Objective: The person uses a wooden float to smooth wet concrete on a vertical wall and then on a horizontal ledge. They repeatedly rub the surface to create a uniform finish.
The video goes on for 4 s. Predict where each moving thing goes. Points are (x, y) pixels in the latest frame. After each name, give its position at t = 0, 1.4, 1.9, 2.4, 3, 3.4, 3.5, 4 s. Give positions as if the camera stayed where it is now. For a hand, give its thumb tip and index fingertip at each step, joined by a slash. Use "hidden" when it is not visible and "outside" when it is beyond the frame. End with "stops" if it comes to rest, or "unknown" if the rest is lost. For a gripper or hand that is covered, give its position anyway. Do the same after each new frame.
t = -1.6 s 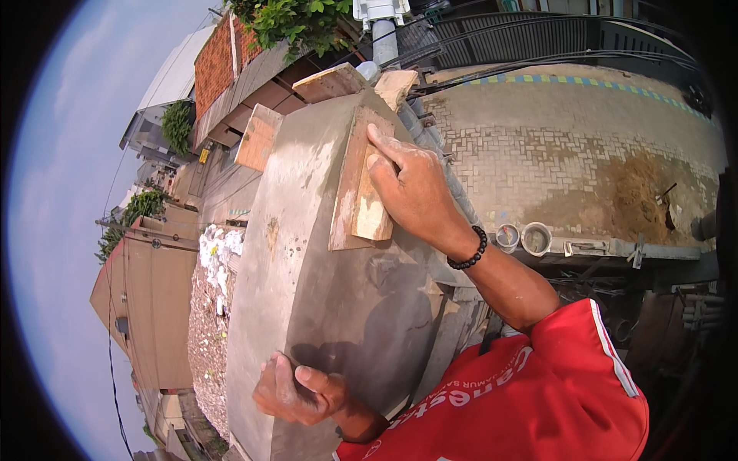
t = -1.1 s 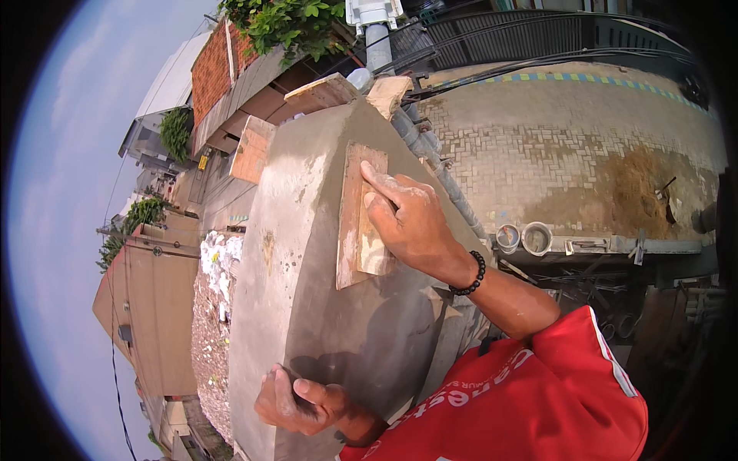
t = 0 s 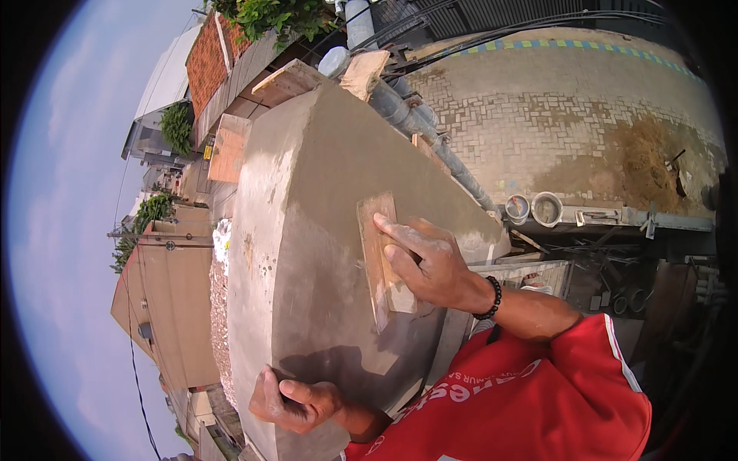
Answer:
wooden float: (384, 262) (392, 310) (406, 275) (408, 242) (387, 249) (388, 230) (381, 295) (363, 288)
right hand: (392, 245)/(379, 208) (402, 291)/(393, 260) (416, 255)/(408, 224) (414, 235)/(406, 205) (398, 257)/(392, 226) (400, 233)/(392, 205) (395, 283)/(384, 256) (376, 285)/(362, 253)

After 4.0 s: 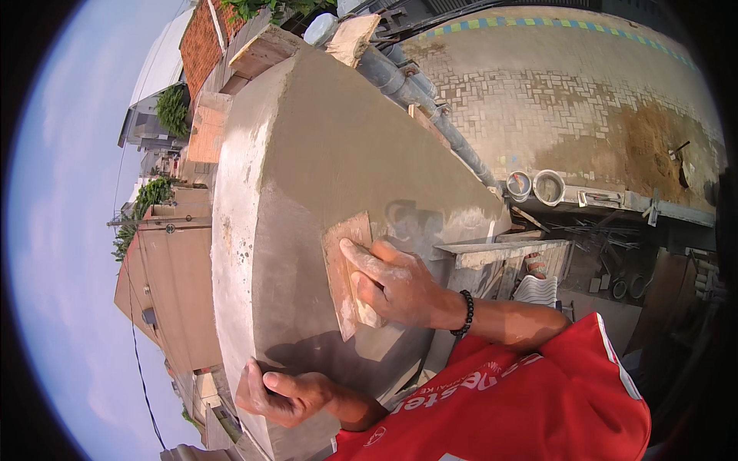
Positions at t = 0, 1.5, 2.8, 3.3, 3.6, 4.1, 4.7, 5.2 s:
wooden float: (353, 274) (391, 231) (356, 276) (361, 198) (352, 269) (459, 106) (349, 40) (235, 213)
left hand: (262, 376)/(247, 364) (286, 361)/(270, 351) (301, 379)/(270, 363) (301, 398)/(274, 365) (202, 281)/(199, 278) (236, 218)/(235, 207) (223, 208)/(242, 222) (217, 214)/(240, 225)
right hand: (367, 270)/(351, 236) (396, 205)/(384, 172) (360, 243)/(340, 207) (371, 178)/(346, 141) (357, 247)/(329, 213) (430, 89)/(415, 80) (343, 14)/outside (237, 191)/(189, 158)

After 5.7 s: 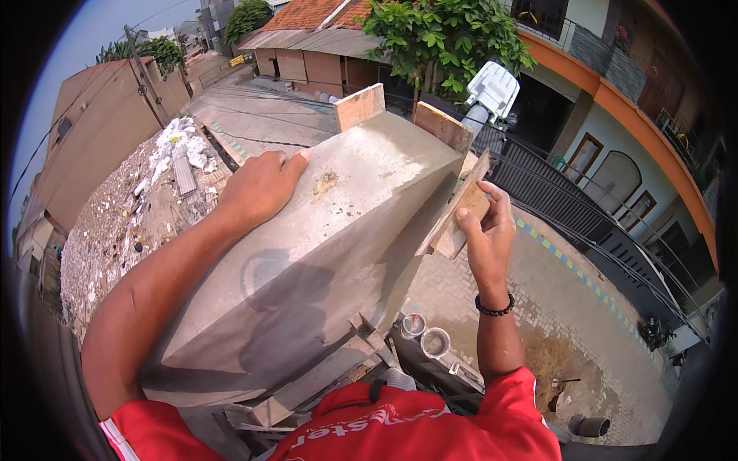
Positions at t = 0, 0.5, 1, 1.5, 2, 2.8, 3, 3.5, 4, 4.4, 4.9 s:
wooden float: (459, 210) (443, 207) (437, 192) (410, 194) (382, 224) (493, 210) (486, 189) (485, 148) (404, 214) (501, 165) (476, 186)
left hand: (302, 155)/(282, 175) (301, 153)/(281, 169) (299, 149)/(283, 163) (276, 147)/(267, 163) (283, 147)/(272, 161) (299, 152)/(280, 165) (302, 150)/(281, 171) (304, 135)/(283, 169) (304, 138)/(282, 171) (308, 139)/(287, 173) (315, 140)/(294, 176)
right hand: (462, 213)/(477, 181) (445, 214)/(462, 180) (441, 205)/(454, 176) (415, 204)/(432, 174) (387, 240)/(404, 200) (511, 213)/(521, 174) (504, 181)/(498, 152) (501, 133)/(488, 97) (418, 194)/(404, 169) (501, 138)/(494, 120) (481, 164)/(471, 142)

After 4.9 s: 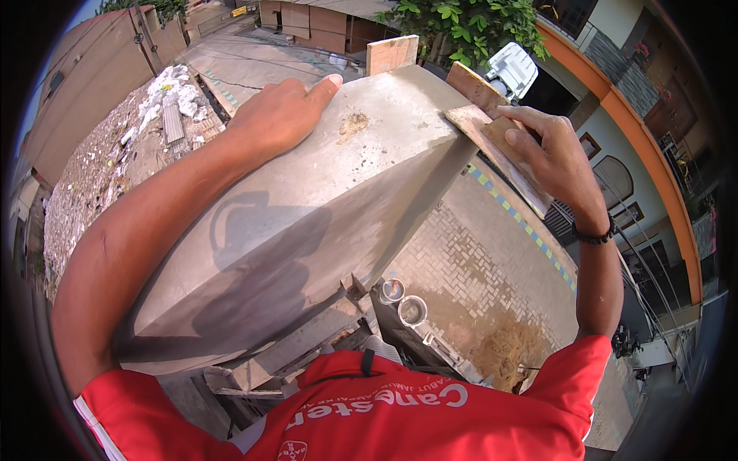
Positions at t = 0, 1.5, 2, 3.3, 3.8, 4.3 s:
wooden float: (500, 154) (371, 262) (496, 158) (457, 152) (409, 162) (447, 165)
left hand: (335, 79)/(302, 118) (325, 85)/(296, 110) (332, 88)/(293, 120) (304, 75)/(285, 107) (282, 73)/(268, 103) (285, 76)/(266, 104)
right hand: (510, 133)/(500, 110) (379, 279)/(379, 233) (517, 149)/(509, 120) (465, 166)/(478, 136) (405, 180)/(428, 145) (453, 174)/(464, 151)

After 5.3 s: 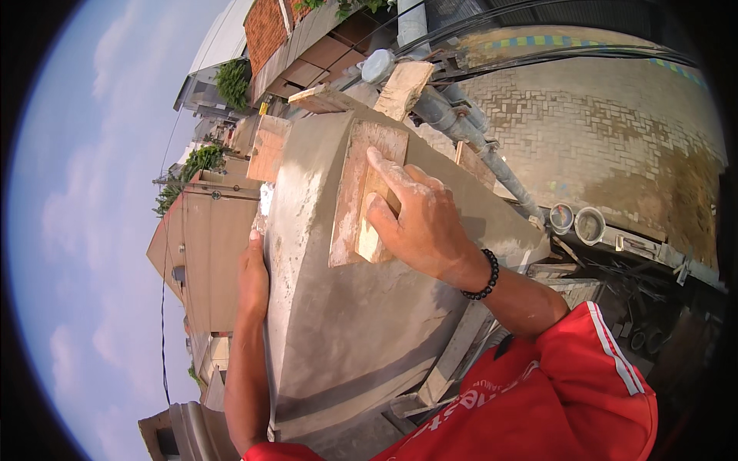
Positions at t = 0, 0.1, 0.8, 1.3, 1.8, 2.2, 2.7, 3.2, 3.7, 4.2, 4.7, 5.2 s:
wooden float: (368, 194) (366, 258) (370, 180) (372, 200) (356, 267) (395, 229) (374, 256) (362, 255) (355, 282) (417, 265) (418, 273) (402, 290)
left hand: (253, 232)/(278, 241) (252, 233)/(279, 243) (252, 238)/(274, 246) (254, 239)/(274, 248) (252, 231)/(275, 238) (249, 237)/(275, 248) (247, 231)/(266, 241) (244, 231)/(268, 239) (242, 229)/(273, 235) (252, 224)/(274, 226) (250, 224)/(274, 230) (254, 226)/(278, 235)
right hand: (381, 202)/(372, 157) (384, 253)/(368, 210) (384, 185)/(376, 136) (387, 208)/(376, 164) (374, 295)/(352, 254) (401, 239)/(398, 195) (383, 273)/(375, 230) (369, 274)/(362, 227) (364, 305)/(352, 263) (427, 270)/(425, 238) (427, 280)/(422, 251) (412, 299)/(405, 266)

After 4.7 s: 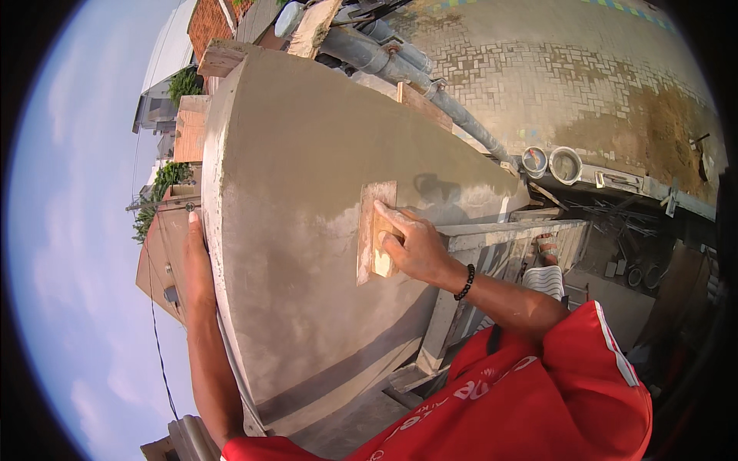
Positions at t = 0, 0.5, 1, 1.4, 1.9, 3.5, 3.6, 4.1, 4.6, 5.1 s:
wooden float: (377, 232) (362, 254) (363, 270) (404, 174) (405, 160) (405, 276) (412, 213) (403, 179) (372, 146) (484, 205)
left hand: (190, 215)/(221, 218) (194, 217)/(225, 221) (189, 216)/(218, 213) (189, 215)/(220, 211) (191, 210)/(222, 211) (192, 213)/(222, 211) (192, 221)/(220, 220) (206, 206)/(230, 211) (214, 190)/(237, 197) (208, 188)/(230, 190)
right hand: (389, 237)/(378, 206) (376, 261)/(360, 226) (379, 282)/(357, 253) (418, 176)/(410, 144) (418, 162)/(412, 132) (413, 266)/(400, 239) (422, 218)/(411, 191) (411, 186)/(399, 151) (379, 149)/(362, 110) (486, 197)/(471, 171)

